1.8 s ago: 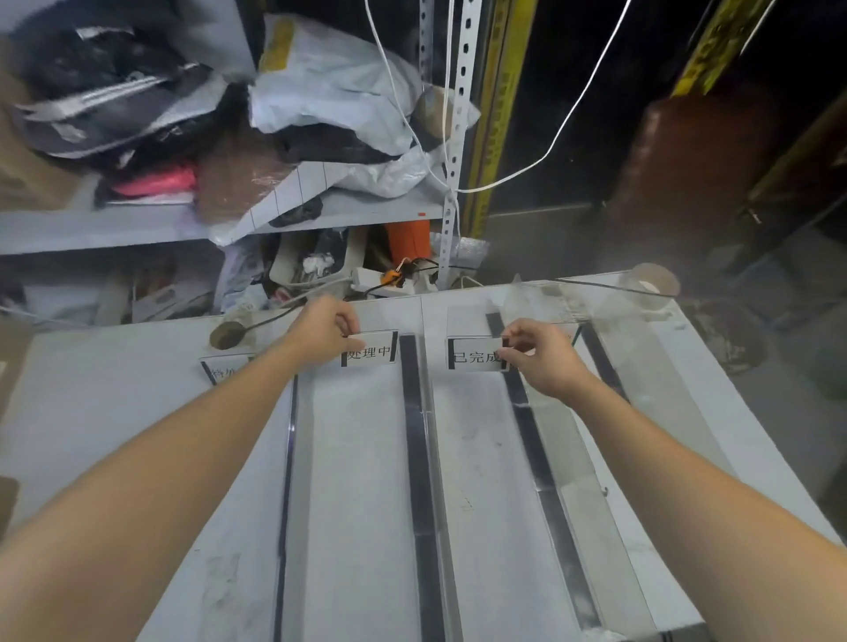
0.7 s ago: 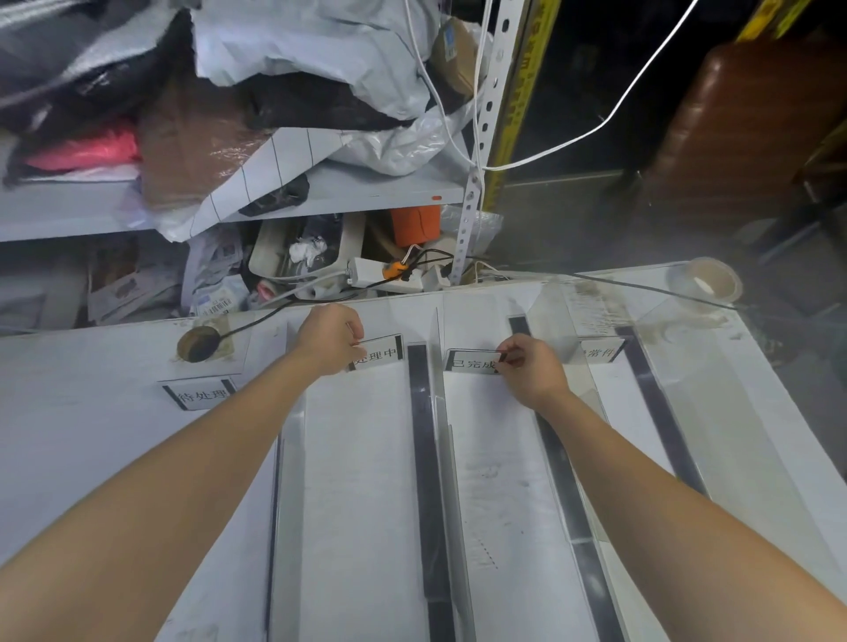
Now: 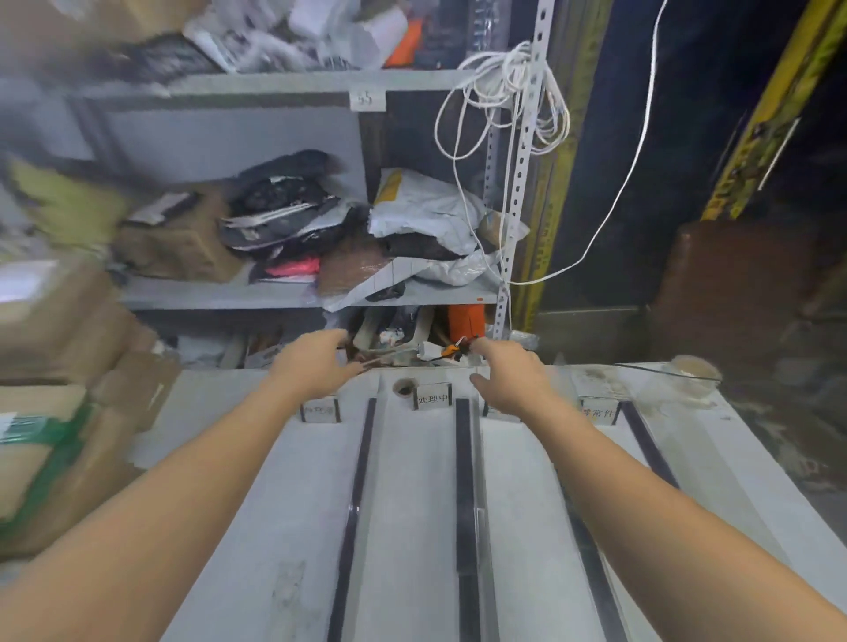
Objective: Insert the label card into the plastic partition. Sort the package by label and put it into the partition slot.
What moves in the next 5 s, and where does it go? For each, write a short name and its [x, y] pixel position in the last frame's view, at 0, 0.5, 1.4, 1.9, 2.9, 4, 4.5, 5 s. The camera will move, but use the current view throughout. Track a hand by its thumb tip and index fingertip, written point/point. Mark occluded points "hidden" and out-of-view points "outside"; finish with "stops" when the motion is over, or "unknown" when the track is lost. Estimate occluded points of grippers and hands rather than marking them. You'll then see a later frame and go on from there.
large clear-taped cardboard box marked 待处理: [46, 307] [46, 307] [46, 307] outside outside [286, 483] stops
cardboard box with green tape: [37, 450] [37, 450] [37, 450] [37, 450] [37, 450] [37, 450] [37, 450] outside
left hand: [366, 361]/[347, 335] [89, 500]/[63, 450] outside outside outside [242, 511]/[241, 466] [71, 426]/[70, 376] outside
right hand: [472, 373]/[473, 348] [287, 466]/[282, 424] outside outside outside [294, 492]/[305, 478] [127, 426]/[170, 386] outside/[17, 416]

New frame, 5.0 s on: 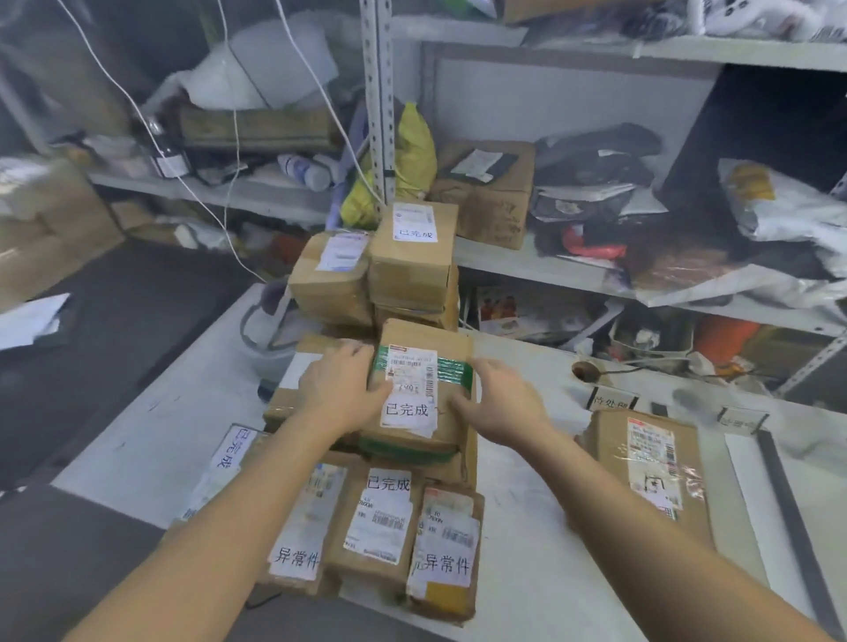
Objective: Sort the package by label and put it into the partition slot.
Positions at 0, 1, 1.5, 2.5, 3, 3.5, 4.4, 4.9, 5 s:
cardboard box with green tape: [417, 388] [545, 413] outside outside outside outside stops
left hand: [392, 374]/[374, 352] [539, 428]/[519, 374] outside outside outside outside [797, 537]/[723, 472] [478, 453]/[430, 416] [446, 427]/[402, 381]
right hand: [447, 387]/[462, 359] [576, 425]/[606, 390] outside outside outside outside outside [601, 442]/[589, 371] [549, 416]/[543, 359]

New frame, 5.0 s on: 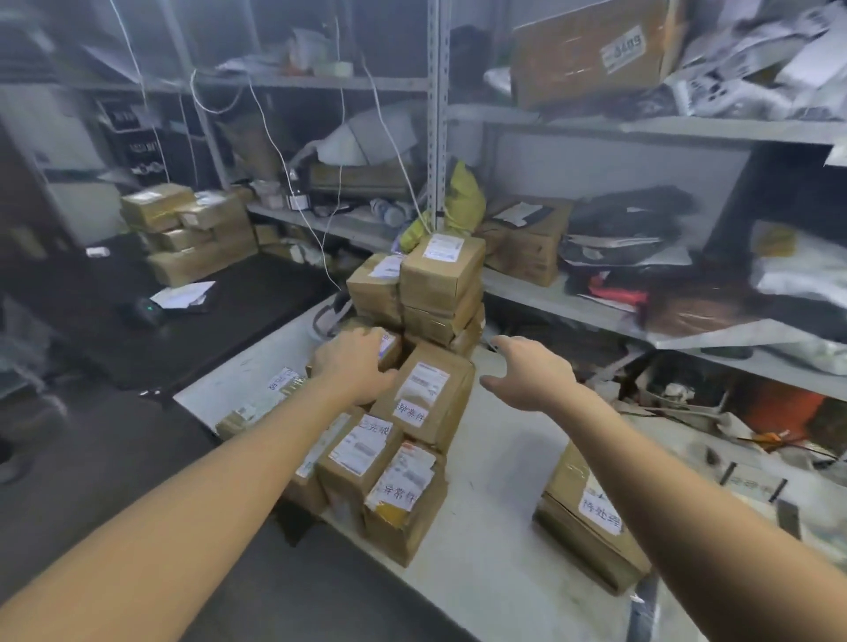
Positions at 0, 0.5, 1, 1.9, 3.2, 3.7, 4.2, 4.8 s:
plain cardboard box marked 已完成: [442, 270] [440, 270] [453, 275] [600, 296] outside outside stops
left hand: [400, 365]/[381, 333] [402, 267]/[386, 261] [427, 256]/[422, 248] [565, 286]/[562, 261] outside outside [704, 479]/[667, 406] [366, 364]/[356, 318]
right hand: [475, 374]/[488, 339] [449, 274]/[466, 268] [435, 255]/[449, 259] [588, 290]/[606, 284] outside outside [838, 518]/[816, 433] [485, 396]/[491, 340]

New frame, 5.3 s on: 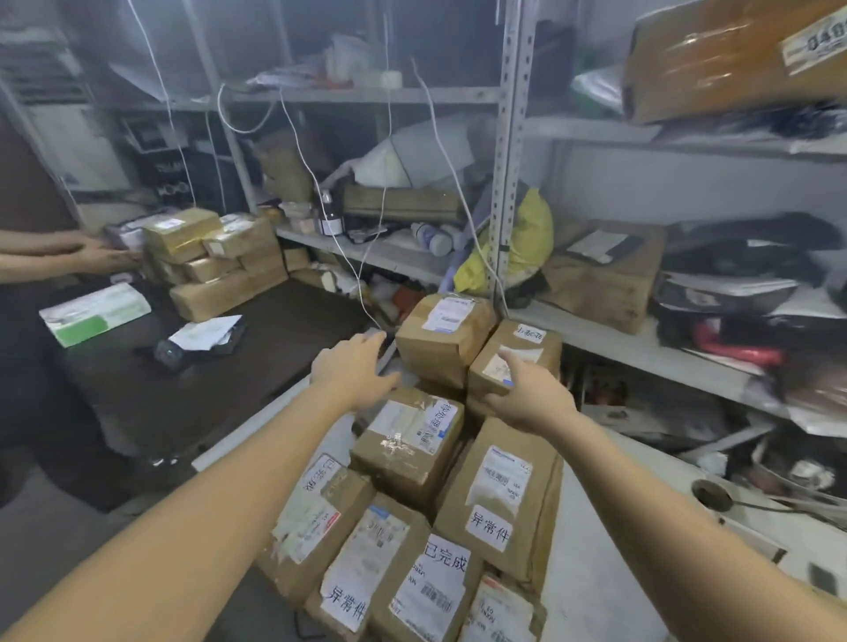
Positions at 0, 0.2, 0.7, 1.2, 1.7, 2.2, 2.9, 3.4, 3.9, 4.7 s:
worn cardboard box marked 异常件: [445, 335] [445, 335] [443, 324] [433, 292] [497, 317] outside hidden hidden outside outside
left hand: [401, 368]/[385, 328] [408, 344]/[390, 329] [421, 323]/[416, 319] [408, 309]/[405, 285] [468, 337]/[464, 298] outside unknown
right hand: [488, 393]/[500, 345] [465, 361]/[483, 331] [434, 322]/[471, 323] [418, 311]/[441, 300] [483, 350]/[502, 331] outside unknown

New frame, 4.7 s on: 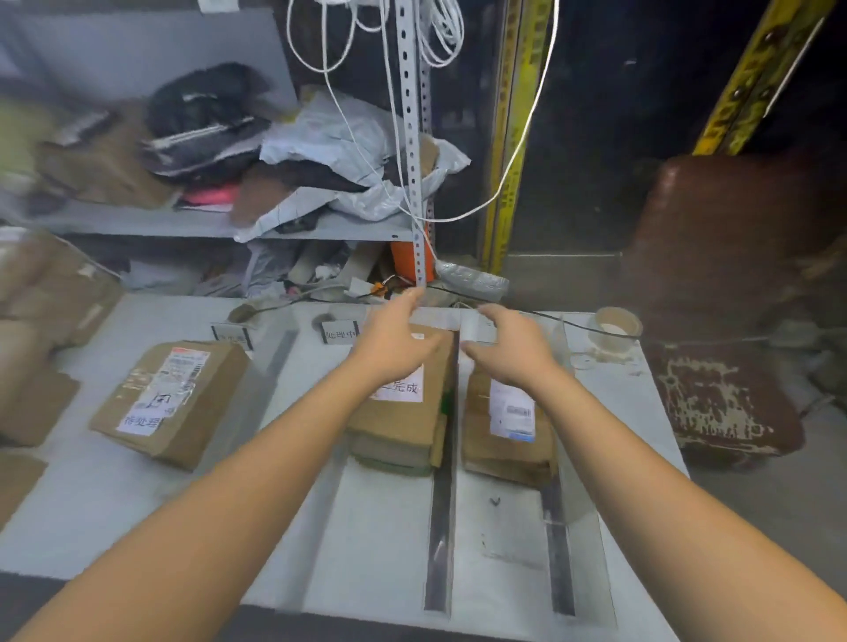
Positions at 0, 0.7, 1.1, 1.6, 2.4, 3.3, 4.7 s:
small flat cardboard box with torn label, marked 处理中: outside outside outside outside outside [30, 311] [309, 381]
left hand: [442, 333]/[419, 285] outside outside outside outside outside [273, 412]/[284, 393]
right hand: [463, 341]/[477, 309] [42, 354]/[64, 311] outside outside outside outside [288, 414]/[309, 398]

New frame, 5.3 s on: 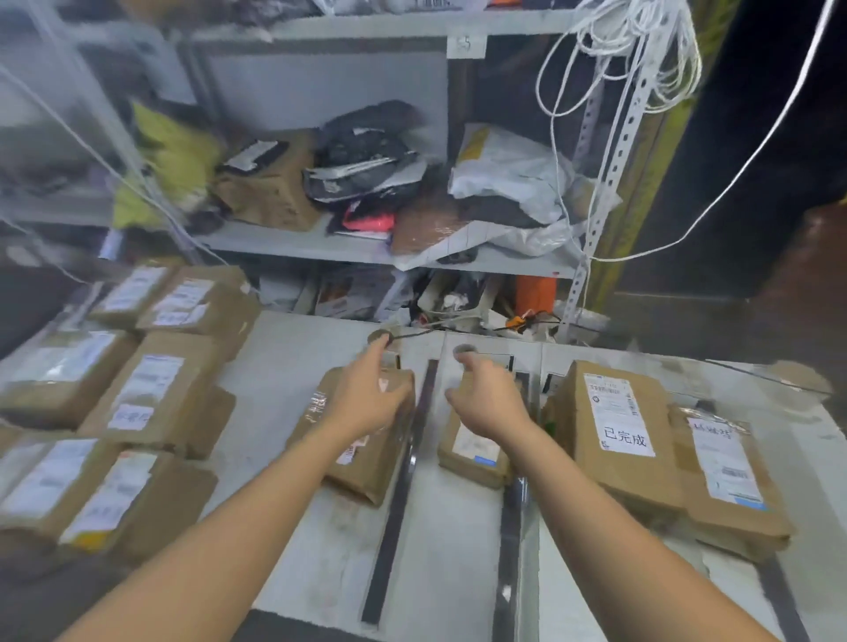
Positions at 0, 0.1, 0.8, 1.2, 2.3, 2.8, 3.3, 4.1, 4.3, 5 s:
small clear-taped cardboard box marked 待处理: [64, 371] [64, 371] [64, 371] [64, 371] [60, 324] [141, 310] [321, 372] [371, 401] stops
left hand: [410, 377]/[388, 334] [351, 376]/[326, 332] outside outside outside/[10, 329] [40, 327]/[70, 301] [252, 391]/[260, 358] [185, 349]/[184, 313] [93, 329]/[94, 293] [60, 296]/[71, 283]
right hand: [450, 386]/[458, 351] [414, 382]/[417, 344] [63, 415]/[84, 365] [27, 390]/[52, 349] outside/[22, 323] [48, 332]/[79, 310] [257, 393]/[306, 366] [237, 356]/[264, 317] [180, 339]/[202, 303] [97, 296]/[121, 279]

